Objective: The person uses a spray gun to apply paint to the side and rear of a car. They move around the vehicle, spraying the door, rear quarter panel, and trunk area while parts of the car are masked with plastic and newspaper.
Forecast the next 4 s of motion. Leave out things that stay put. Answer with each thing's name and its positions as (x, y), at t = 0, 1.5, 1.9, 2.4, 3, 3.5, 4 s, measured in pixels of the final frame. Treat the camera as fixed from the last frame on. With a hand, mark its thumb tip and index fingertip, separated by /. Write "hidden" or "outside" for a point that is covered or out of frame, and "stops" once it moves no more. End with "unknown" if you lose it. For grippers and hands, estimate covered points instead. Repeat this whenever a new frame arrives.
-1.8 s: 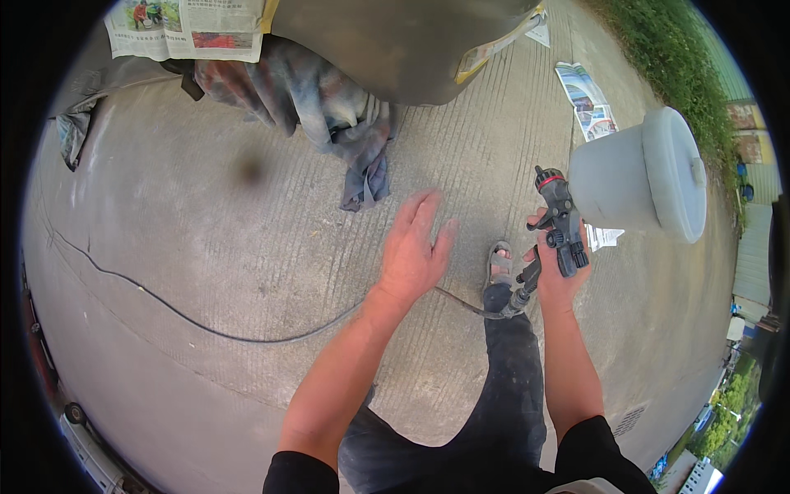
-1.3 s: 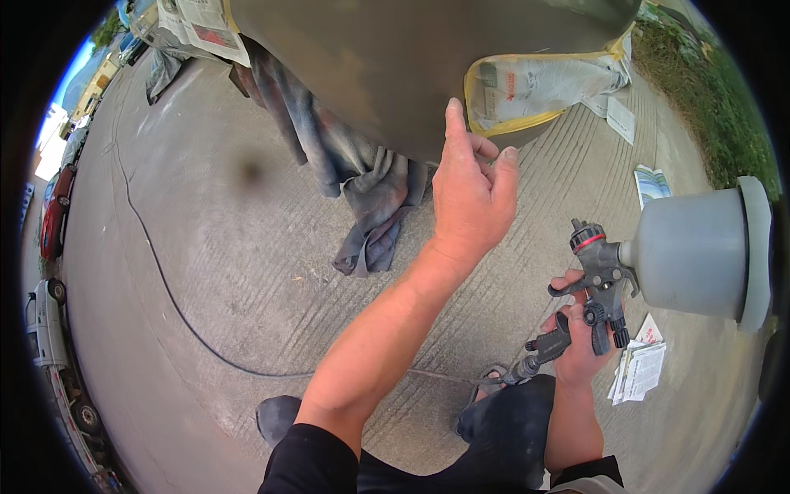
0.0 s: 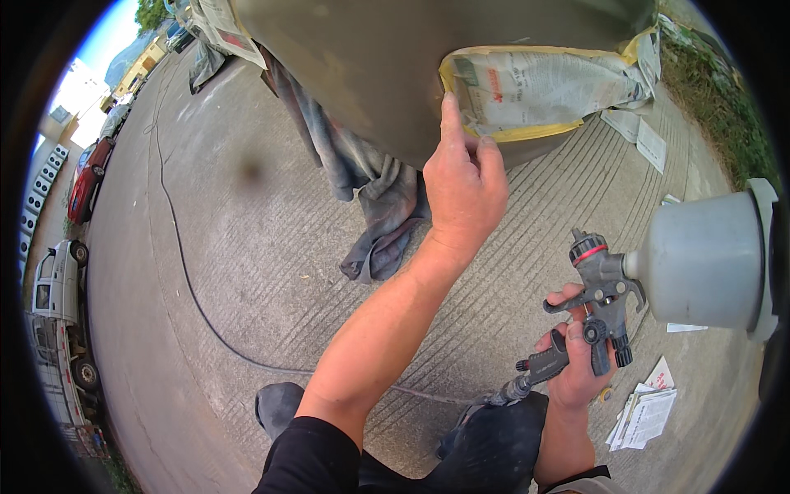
long dark air hose: (253, 362) (256, 363) (255, 361) (371, 387) (375, 380) (388, 380) (401, 380)
left hand: (485, 145)/(445, 102) (440, 71)/(434, 74) (445, 109)/(439, 96) (439, 109)/(448, 90) (418, 72)/(425, 73) (413, 73)/(424, 68) (429, 92)/(432, 94)

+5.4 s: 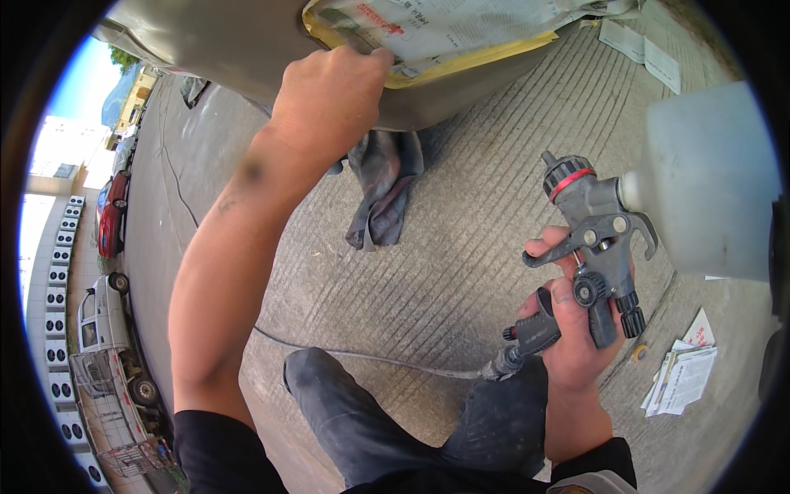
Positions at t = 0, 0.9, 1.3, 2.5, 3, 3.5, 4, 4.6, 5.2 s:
spray gun with white paint cup: (654, 198) (662, 152) (554, 160) (685, 35) hidden hidden (383, 228) (151, 214) hidden
long dark air hose: (364, 356) (325, 371) (246, 346) (209, 367) (193, 366) (215, 345) (267, 318) (173, 328) (108, 334)
left hand: (362, 76)/(370, 69) (429, 265)/(419, 257) (365, 340)/(371, 320) (349, 334)/(354, 314) (349, 331)/(355, 312) (347, 334)/(352, 315) (334, 356)/(338, 334) (336, 359)/(337, 343) (246, 475)/(246, 460)
right hand: (560, 287)/(599, 214) (575, 260)/(590, 191) (489, 277)/(540, 209) (494, 305)/(535, 223) (389, 235)/(458, 75) unknown

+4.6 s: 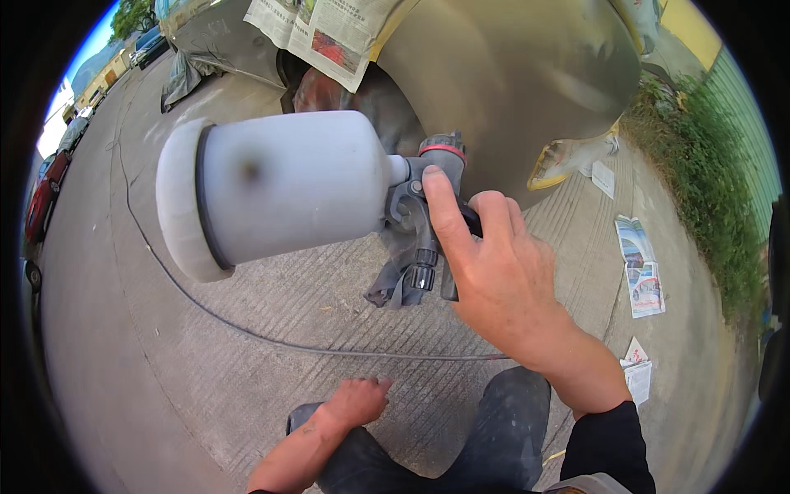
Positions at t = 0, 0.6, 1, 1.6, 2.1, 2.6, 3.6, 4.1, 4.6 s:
spray gun with white paint cup: (346, 185) (662, 140) (711, 122) (737, 114) hidden hidden (719, 119) (702, 156) (462, 43)
long dark air hose: (309, 350) (117, 343) (44, 290) hidden hidden hidden (637, 73) (342, 207) (107, 312)
left hand: (385, 404)/(382, 389) outside outside outside outside outside unknown
right hand: (466, 251)/(438, 189) (611, 237)/(645, 162) (696, 173)/(695, 157) (738, 134)/(726, 134) unknown

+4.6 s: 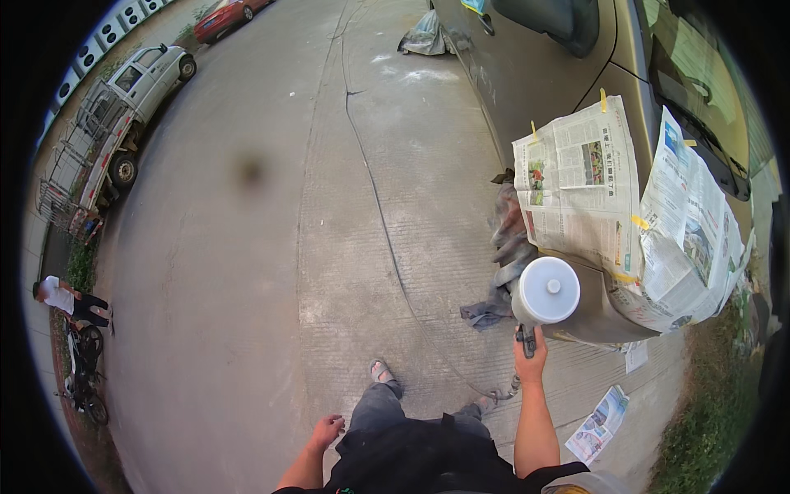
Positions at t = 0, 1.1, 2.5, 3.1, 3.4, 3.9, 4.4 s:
spray gun with white paint cup: (537, 306) (423, 126) outside outside outside outside outside
long dark air hose: (401, 284) (346, 126) (365, 3) outside outside (364, 3) outside
left hand: (340, 420)/(340, 418) (251, 223)/(251, 227) (307, 20)/(308, 22) (345, 18)/(344, 17) (391, 3)/(388, 4) (414, 15)/(413, 16) (409, 10)/(409, 13)
right hand: (517, 336)/(528, 321) (409, 146)/(421, 140) outside/(397, 0) outside stops

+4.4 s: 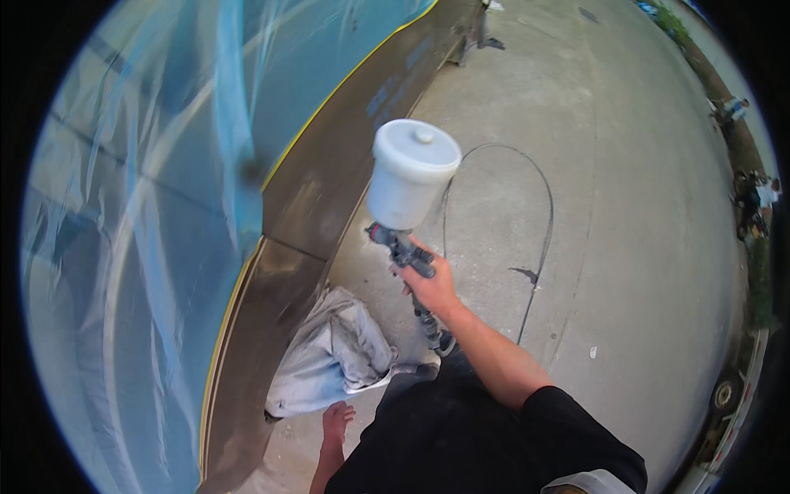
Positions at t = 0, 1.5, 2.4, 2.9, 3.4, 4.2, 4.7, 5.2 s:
spray gun with white paint cup: (400, 210) (408, 154) (399, 178) (393, 181) (362, 245) (347, 233) (335, 239) (346, 257)
long dark air hose: (541, 173) (473, 168) (476, 162) (468, 161) (454, 170) (451, 181) (427, 219) (444, 211)
left hand: (343, 403)/(346, 403) (366, 443)/(369, 442) (375, 443)/(378, 442) (379, 446)/(382, 445) (377, 453)/(381, 451) (370, 452)/(373, 451) (367, 458)/(372, 456) (366, 477)/(372, 476)
right hand: (397, 269)/(400, 241) (399, 205)/(395, 197) (397, 222)/(394, 220) (392, 226)/(388, 224) (368, 287)/(363, 272) (347, 288)/(346, 261) (338, 294)/(343, 258) (351, 296)/(356, 273)

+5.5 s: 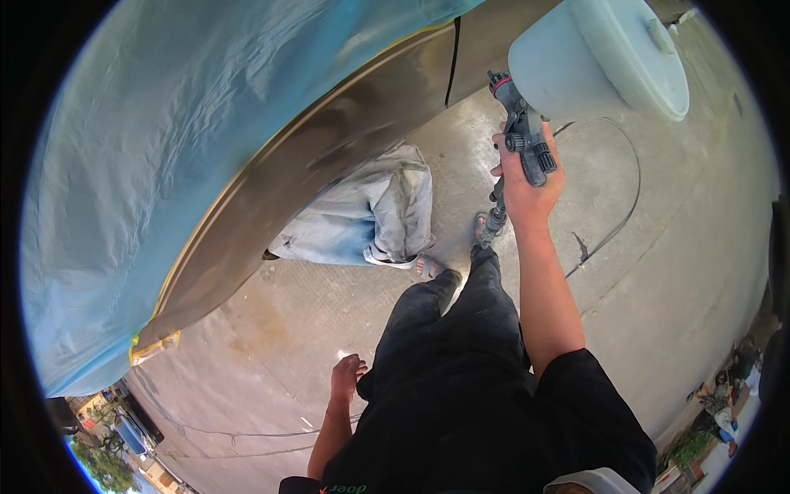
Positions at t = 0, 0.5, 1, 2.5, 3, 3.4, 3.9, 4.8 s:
spray gun with white paint cup: (543, 96) (503, 141) (517, 140) (539, 113) (529, 123) (539, 120) (525, 114) (551, 118)
long dark air hose: (637, 158) (644, 151) (654, 139) (665, 132) (657, 129) (662, 142) (653, 127) (659, 152)
left hand: (355, 357)/(360, 357) (352, 371)/(356, 370) (374, 352)/(374, 350) (401, 357)/(400, 355) (394, 358)/(393, 357) (392, 358)/(392, 357) unknown
right hand: (497, 145)/(525, 116) (487, 186)/(502, 161) (503, 182)/(511, 159) (517, 162)/(516, 131) (507, 173)/(509, 149) (516, 172)/(511, 142) (509, 162)/(501, 148) (523, 168)/(520, 141)

